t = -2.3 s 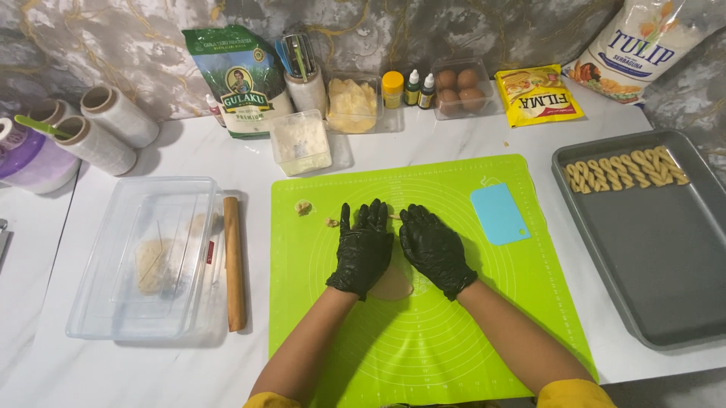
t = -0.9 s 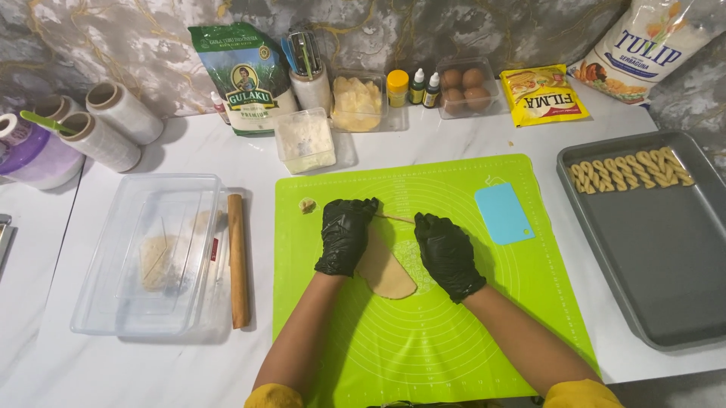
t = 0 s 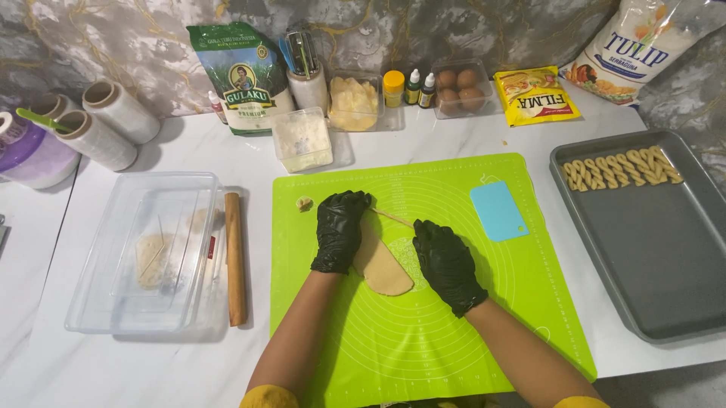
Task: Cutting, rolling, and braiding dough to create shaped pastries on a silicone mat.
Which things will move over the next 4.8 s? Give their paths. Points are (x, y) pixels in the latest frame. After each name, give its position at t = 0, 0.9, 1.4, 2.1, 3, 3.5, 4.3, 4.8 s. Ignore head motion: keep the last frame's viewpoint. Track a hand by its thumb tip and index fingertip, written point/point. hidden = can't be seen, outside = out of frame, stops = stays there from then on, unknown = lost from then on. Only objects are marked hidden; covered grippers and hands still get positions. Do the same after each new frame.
thin dough strip: (391, 216) (394, 222) (404, 221) (404, 223) (410, 224) (419, 223) hidden hidden
left hand: (368, 201)/(373, 196) (367, 206)/(377, 204) (375, 219)/(382, 213) (379, 217)/(381, 209) (385, 218)/(390, 215) (392, 213)/(393, 209) (415, 236)/(411, 233) (428, 241)/(421, 230)
right hand: (418, 246)/(418, 227) (417, 239)/(416, 230) (431, 238)/(430, 229) (428, 239)/(428, 233) (436, 227)/(437, 220) (445, 220)/(446, 212) (427, 248)/(420, 235) (423, 250)/(420, 240)

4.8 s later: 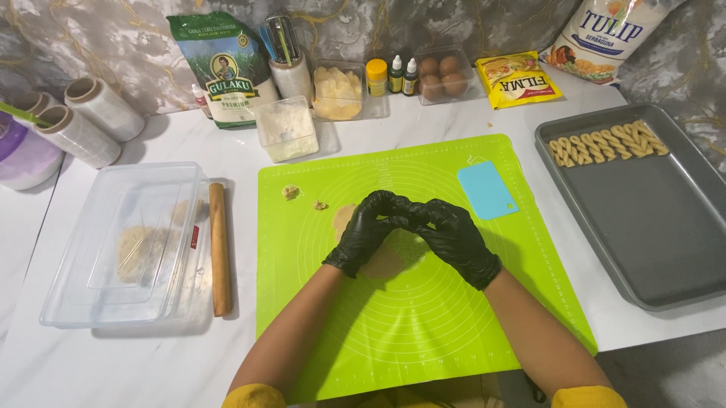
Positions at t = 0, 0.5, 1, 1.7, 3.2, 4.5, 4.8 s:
left hand: (414, 214)/(407, 204) (408, 211)/(401, 197) (411, 210)/(415, 205) (392, 219)/(411, 216) (392, 210)/(389, 188) (390, 216)/(397, 199) (391, 216)/(393, 195)
right hand: (409, 224)/(406, 214) (409, 214)/(408, 207) (416, 208)/(414, 200) (432, 215)/(414, 204) (409, 214)/(407, 205) stops

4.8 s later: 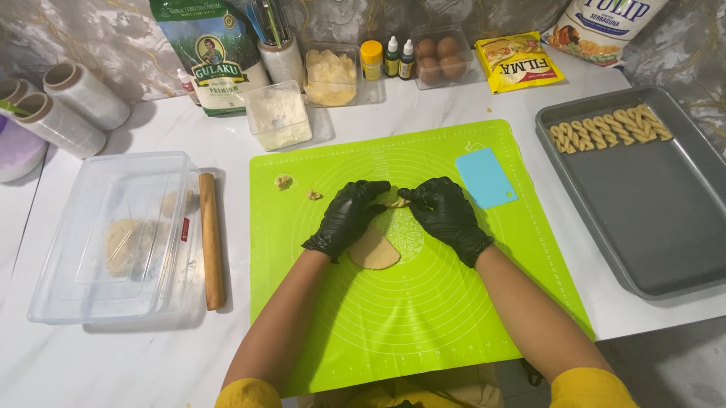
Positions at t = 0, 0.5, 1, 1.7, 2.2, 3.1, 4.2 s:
blue dough scraper: (485, 178) (485, 178) (485, 178) (470, 188) (410, 192) (459, 173) (475, 185)
left hand: (387, 206)/(389, 184) (392, 209)/(391, 191) (405, 217)/(400, 199) (395, 212)/(404, 195) (390, 207)/(393, 177) (384, 199)/(380, 185) (388, 201)/(388, 178)
right hand: (409, 203)/(401, 195) (406, 202)/(404, 197) (410, 205)/(411, 187) (454, 202)/(492, 176) (416, 202)/(427, 156) (451, 177)/(477, 141) (397, 208)/(386, 201)

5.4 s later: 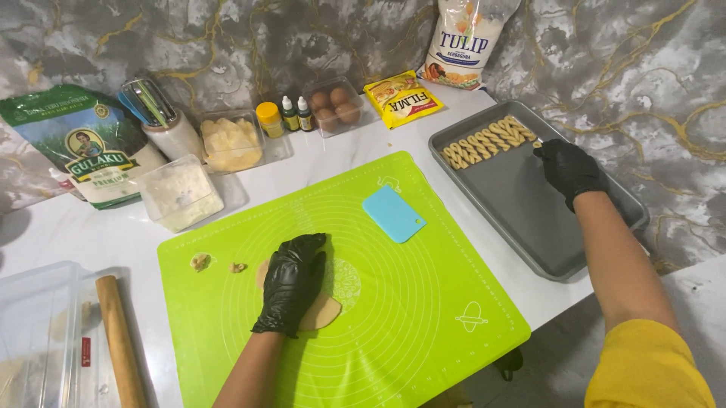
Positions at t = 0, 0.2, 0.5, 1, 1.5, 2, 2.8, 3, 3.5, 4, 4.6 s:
thin dough strip: (537, 144) (536, 145) (538, 142) (537, 150) (536, 161) (536, 161) (536, 161) (536, 161) (536, 161) hidden hidden
medium piece of dough: (318, 309) (318, 309) (318, 309) (318, 309) (318, 309) (318, 309) (298, 301) (297, 304) (327, 301) (233, 270) (208, 270)
blue dough scraper: (394, 214) (394, 214) (394, 214) (394, 214) (394, 214) (375, 221) (368, 222) stops
left hand: (318, 254)/(323, 236) (319, 253)/(324, 235) (318, 251)/(323, 235) (316, 251)/(322, 236) (288, 240)/(299, 225) (256, 249)/(254, 230) (267, 272)/(266, 261) (289, 276)/(288, 261) (342, 308)/(322, 294) (247, 262)/(227, 253) (204, 264)/(189, 247)
right hand: (541, 158)/(536, 148) (537, 152)/(538, 147) (552, 154)/(538, 146) (539, 151)/(536, 141) (418, 225)/(426, 184) (354, 247)/(386, 201) (345, 250)/(383, 212) stops

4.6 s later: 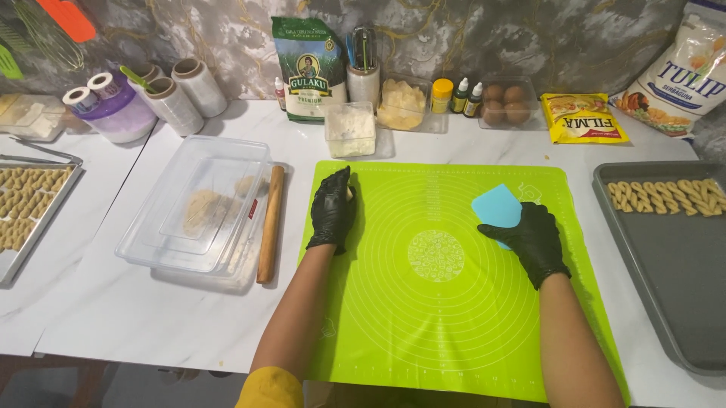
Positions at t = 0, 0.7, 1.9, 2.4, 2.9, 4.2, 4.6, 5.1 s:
medium piece of dough: (349, 194) (352, 194) hidden hidden hidden hidden (465, 252) (444, 267)
clear plastic lid: (195, 204) (195, 204) (202, 200) (205, 207) (87, 163) (140, 214) stops
small dough ball: (248, 187) (248, 187) (248, 187) (248, 187) (248, 187) (257, 181) (362, 191) hidden
left hand: (348, 189)/(344, 170) (364, 182)/(374, 201) (223, 211)/(205, 215) (249, 243)/(245, 246) (112, 218)/(122, 214) (257, 193)/(259, 171) (371, 193)/(364, 184) (439, 226)/(420, 216)
right hand: (476, 223)/(517, 212) (462, 223)/(495, 176) (432, 225)/(442, 240) (428, 226)/(438, 242) (431, 226)/(447, 252) (427, 226)/(436, 233) (459, 203)/(449, 216) (462, 222)/(454, 220)

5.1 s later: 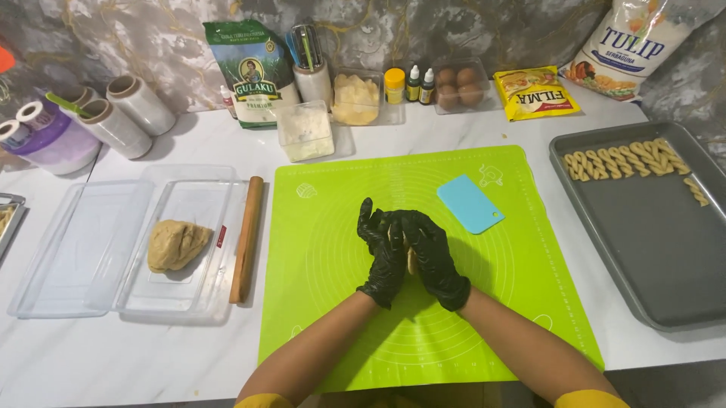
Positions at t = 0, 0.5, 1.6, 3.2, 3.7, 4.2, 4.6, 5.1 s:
medium piece of dough: (411, 260) (409, 246) (401, 247) (407, 247) (402, 247) (393, 242) (386, 239) (391, 245)
left hand: (400, 219)/(381, 211) (387, 231)/(378, 215) (366, 211)/(397, 207) (359, 216)/(403, 205) (416, 239)/(413, 212) (378, 206)/(390, 237) (410, 245)/(400, 217) (399, 264)/(387, 248)
right hand: (423, 211)/(416, 210) (411, 211)/(409, 228) (388, 251)/(384, 219) (388, 236)/(390, 227) (422, 216)/(394, 208) (438, 206)/(414, 191) (382, 229)/(381, 211) (381, 261)/(378, 241)

